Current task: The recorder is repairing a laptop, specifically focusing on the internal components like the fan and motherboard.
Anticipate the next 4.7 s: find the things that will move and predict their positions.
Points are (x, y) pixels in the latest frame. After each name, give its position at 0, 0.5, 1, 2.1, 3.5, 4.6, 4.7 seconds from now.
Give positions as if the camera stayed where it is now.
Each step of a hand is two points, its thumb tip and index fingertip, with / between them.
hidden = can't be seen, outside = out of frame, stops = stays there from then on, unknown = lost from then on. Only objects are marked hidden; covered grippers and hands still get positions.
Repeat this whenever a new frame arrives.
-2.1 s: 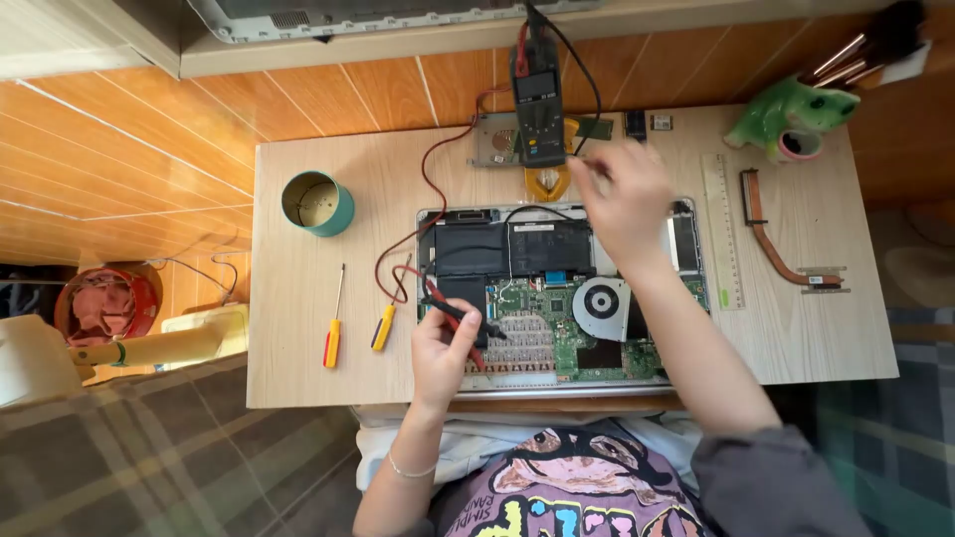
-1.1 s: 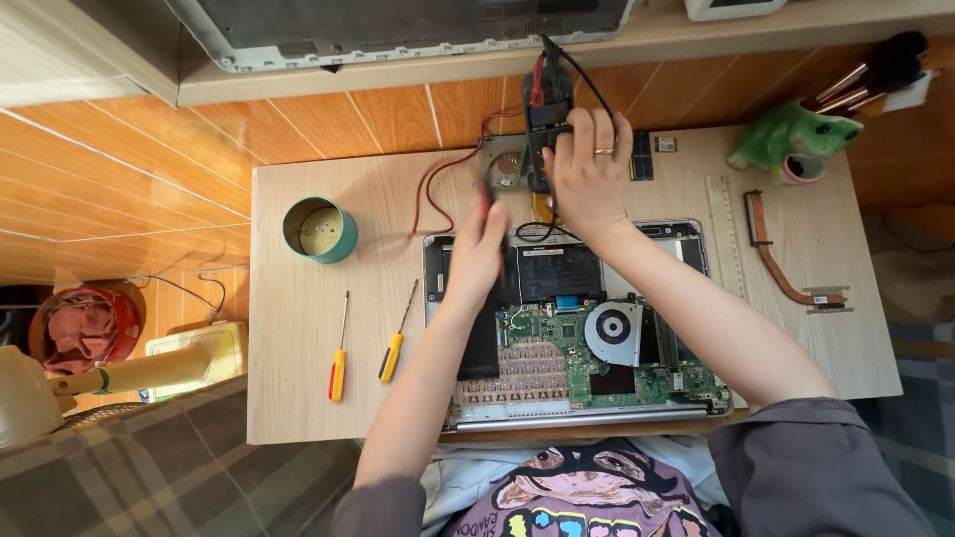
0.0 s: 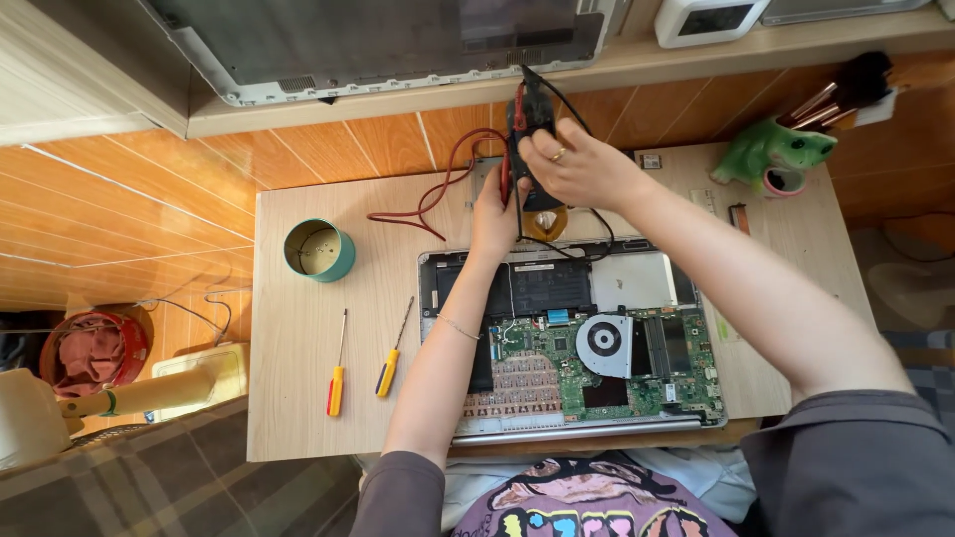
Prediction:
red and black multimeter probes: (507, 179) (462, 238) (466, 378) (318, 344) stops
silver laptop cooling fan: (604, 343) (604, 343) (604, 343) (604, 343) (618, 342) (537, 390) (535, 388)
left hand: (527, 179)/(515, 164) (470, 238)/(477, 242) (452, 404)/(448, 394) (433, 306)/(440, 287) (611, 369)/(609, 318) (491, 398)/(511, 383) (490, 386)/(502, 375)
right hand: (548, 165)/(547, 146) (567, 278)/(579, 254) (491, 345)/(471, 335) (647, 358)/(649, 341) (612, 384)/(644, 328) (574, 419)/(572, 403) (570, 427)/(568, 409)

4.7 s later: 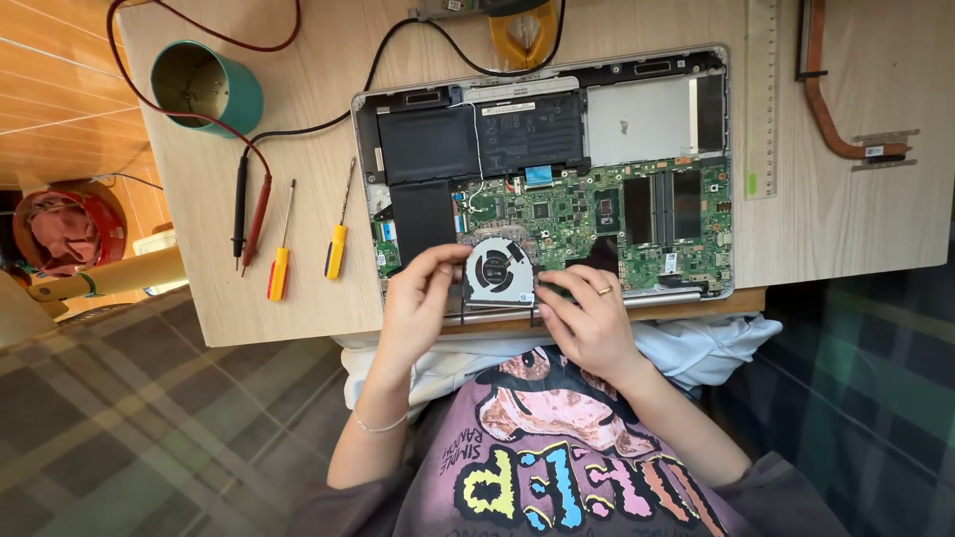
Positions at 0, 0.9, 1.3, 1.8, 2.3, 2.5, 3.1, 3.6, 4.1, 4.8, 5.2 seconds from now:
left hand: (450, 266)/(465, 252) (475, 276)/(465, 253) (504, 299)/(504, 265) (503, 307)/(499, 266) (460, 330)/(463, 308) (461, 329)/(458, 310) (460, 326)/(464, 313) (464, 325)/(456, 303) (466, 324)/(463, 305) (465, 320)/(454, 317) (468, 296)/(456, 298)
right hand: (542, 310)/(540, 291) (552, 303)/(556, 289) (553, 304)/(553, 291) (518, 330)/(518, 270) (519, 323)/(514, 273) (520, 323)/(515, 274) (538, 318)/(546, 298) (546, 318)/(557, 298) (546, 318)/(557, 297) (550, 322)/(554, 298) (552, 324)/(553, 298)

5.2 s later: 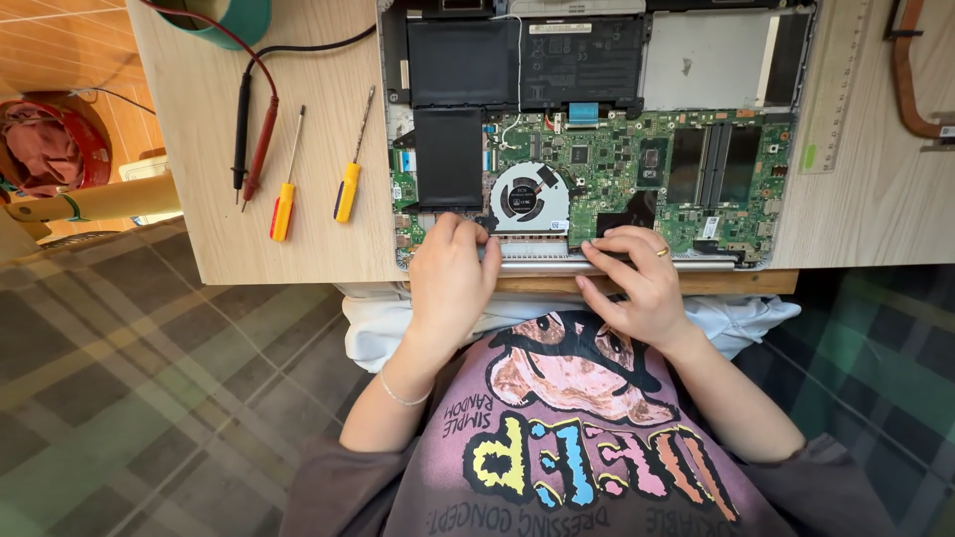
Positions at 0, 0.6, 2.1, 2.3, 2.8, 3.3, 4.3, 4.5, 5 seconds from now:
left hand: (493, 241)/(481, 242) (490, 241)/(478, 244) (494, 240)/(480, 245) (495, 248)/(480, 246) (493, 262)/(478, 220) (481, 239)/(471, 209) (511, 232)/(491, 186) (508, 224)/(492, 184) (500, 230)/(491, 191)
right hand: (581, 278)/(587, 249) (583, 282)/(585, 249) (589, 264)/(585, 245) (588, 265)/(586, 244) (511, 273)/(519, 205) (545, 257)/(548, 223) (589, 256)/(586, 238) (584, 259)/(578, 233) (632, 247)/(602, 223)

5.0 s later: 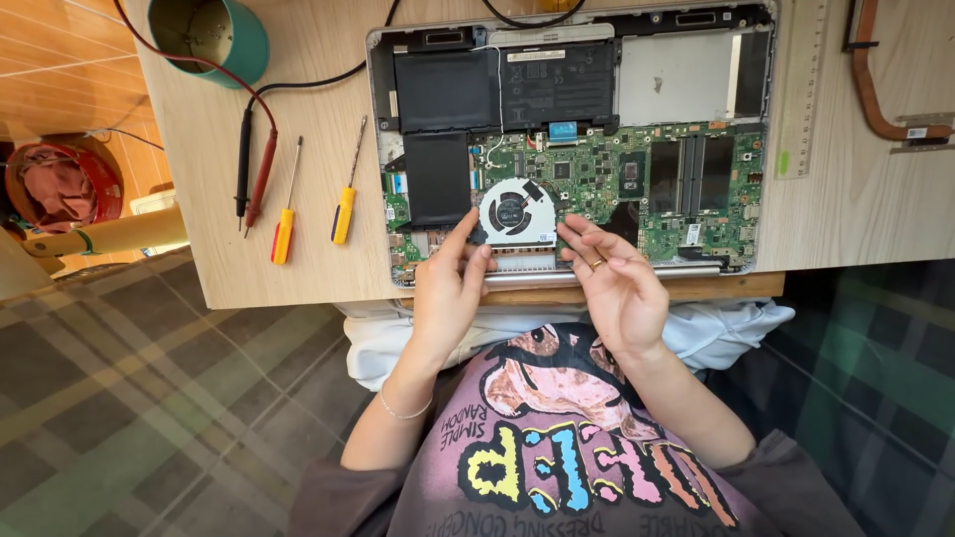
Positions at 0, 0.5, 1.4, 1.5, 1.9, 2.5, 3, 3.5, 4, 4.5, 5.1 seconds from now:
silver laptop cooling fan: (516, 213) (520, 225) (516, 213) (515, 212) (512, 212) (512, 220) (523, 210) (497, 222) (510, 220) stops
left hand: (487, 250)/(478, 212) (494, 265)/(479, 225) (493, 235)/(489, 232) (486, 230)/(474, 221) (492, 256)/(462, 209) (471, 236)/(464, 220) (535, 167)/(541, 152) (448, 246)/(443, 232) (472, 274)/(467, 267) (478, 258)/(471, 226) (495, 259)/(486, 218)
right hand: (614, 261)/(585, 239) (631, 236)/(595, 212) (579, 210)/(576, 194) (564, 214)/(561, 200) (568, 213)/(560, 199) (562, 225)/(565, 213) (533, 265)/(536, 243) (543, 242)/(545, 226) (568, 219)/(568, 199) stops

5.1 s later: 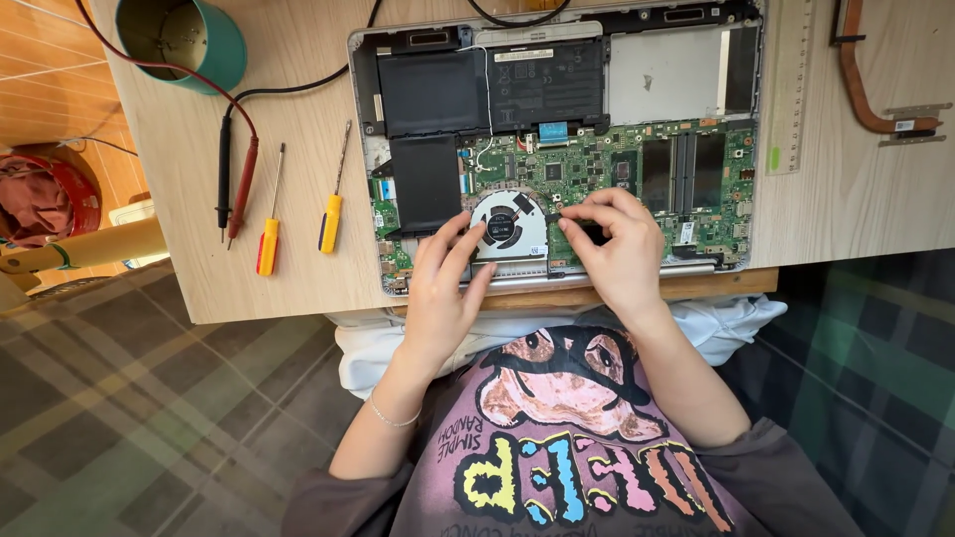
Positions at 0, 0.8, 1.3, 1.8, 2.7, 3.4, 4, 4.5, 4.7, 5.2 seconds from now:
left hand: (490, 267)/(480, 226) (494, 261)/(487, 232) (493, 261)/(486, 232) (491, 259)/(486, 230) (444, 263)/(443, 247) (449, 267)/(449, 246) (455, 269)/(450, 245) (454, 271)/(451, 248) (450, 277)/(450, 258) (471, 290)/(465, 273)
right hand: (564, 221)/(567, 208) (565, 218)/(572, 205) (567, 216)/(571, 205) (562, 217)/(567, 206) (501, 259)/(465, 227) (507, 262)/(465, 232) (503, 263)/(467, 228) (492, 266)/(467, 234) (492, 267)/(467, 234) (506, 260)/(472, 229)

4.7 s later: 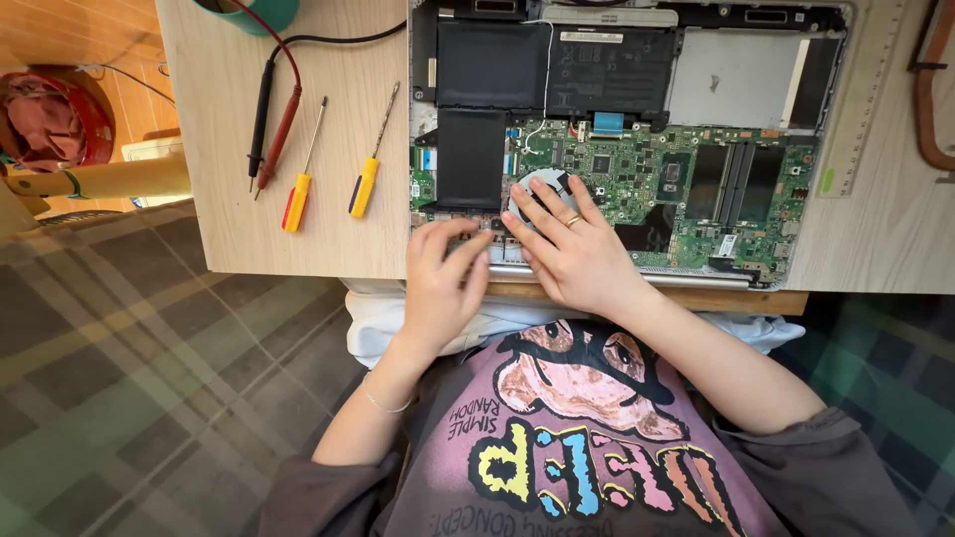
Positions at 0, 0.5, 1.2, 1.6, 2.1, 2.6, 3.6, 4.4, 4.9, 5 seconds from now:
yellow and red screwdriver: (301, 182) (301, 182) (301, 182) (301, 182) (301, 182) (301, 182) (301, 182) (357, 166) (390, 224) (389, 225)
left hand: (483, 256)/(488, 235) (503, 271)/(500, 253) (566, 291)/(575, 263) (559, 299)/(566, 271) (650, 372)/(662, 331) (565, 255)/(567, 214) (281, 168)/(274, 151) (336, 169)/(339, 149) (402, 217)/(386, 209) (400, 218)/(387, 211)
right hand: (527, 250)/(507, 214) (542, 246)/(512, 209) (577, 251)/(520, 218) (564, 264)/(531, 213) (634, 249)/(549, 194) (655, 272)/(550, 226) (766, 228)/(780, 207) (688, 248)/(693, 232) (784, 126)/(785, 110) (778, 79)/(776, 67)

